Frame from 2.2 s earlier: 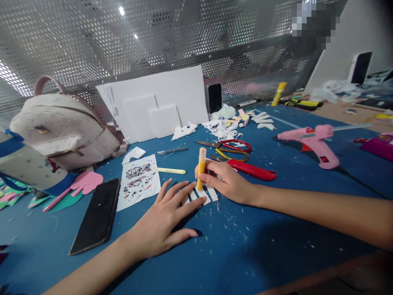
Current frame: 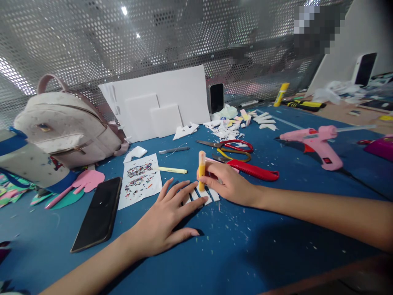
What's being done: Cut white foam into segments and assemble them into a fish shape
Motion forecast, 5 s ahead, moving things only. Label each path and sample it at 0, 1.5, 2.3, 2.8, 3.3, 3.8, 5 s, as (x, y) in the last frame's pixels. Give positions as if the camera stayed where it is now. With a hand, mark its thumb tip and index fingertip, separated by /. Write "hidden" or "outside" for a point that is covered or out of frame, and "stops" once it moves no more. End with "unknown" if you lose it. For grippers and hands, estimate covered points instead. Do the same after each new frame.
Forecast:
right hand: (198, 177)/(202, 182) (198, 175)/(200, 175) (200, 172)/(201, 171) (200, 177)/(201, 178) (199, 180)/(201, 182) stops

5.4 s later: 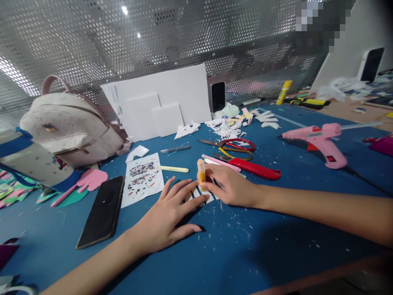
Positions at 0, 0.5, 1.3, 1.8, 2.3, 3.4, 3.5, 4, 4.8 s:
yellow marker pen: (201, 175) (204, 172) (208, 165) (203, 175) (209, 164) (201, 174) (204, 173) (206, 173) (208, 174)
right hand: (201, 183)/(202, 186) (203, 181)/(202, 184) (203, 173)/(203, 175) (202, 184)/(203, 185) (205, 173)/(205, 177) (201, 184)/(201, 186) (202, 183)/(202, 185) stops

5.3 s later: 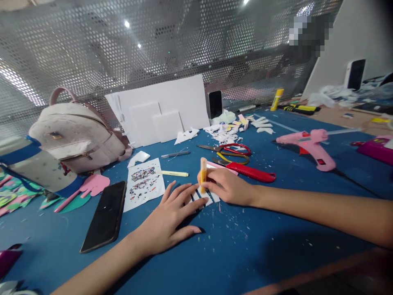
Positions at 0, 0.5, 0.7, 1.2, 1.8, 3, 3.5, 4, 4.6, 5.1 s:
yellow marker pen: (203, 175) (216, 155) (216, 156) (216, 157) (213, 170) stops
left hand: (202, 232)/(209, 200) (195, 217)/(199, 185) (191, 212)/(191, 180) (186, 214)/(191, 185) (212, 239)/(219, 203) (207, 227)/(206, 200) stops
right hand: (203, 185)/(202, 189) (212, 160)/(209, 163) (211, 161)/(209, 164) (211, 163)/(209, 166) (210, 179)/(211, 184) (210, 178)/(210, 181) stops

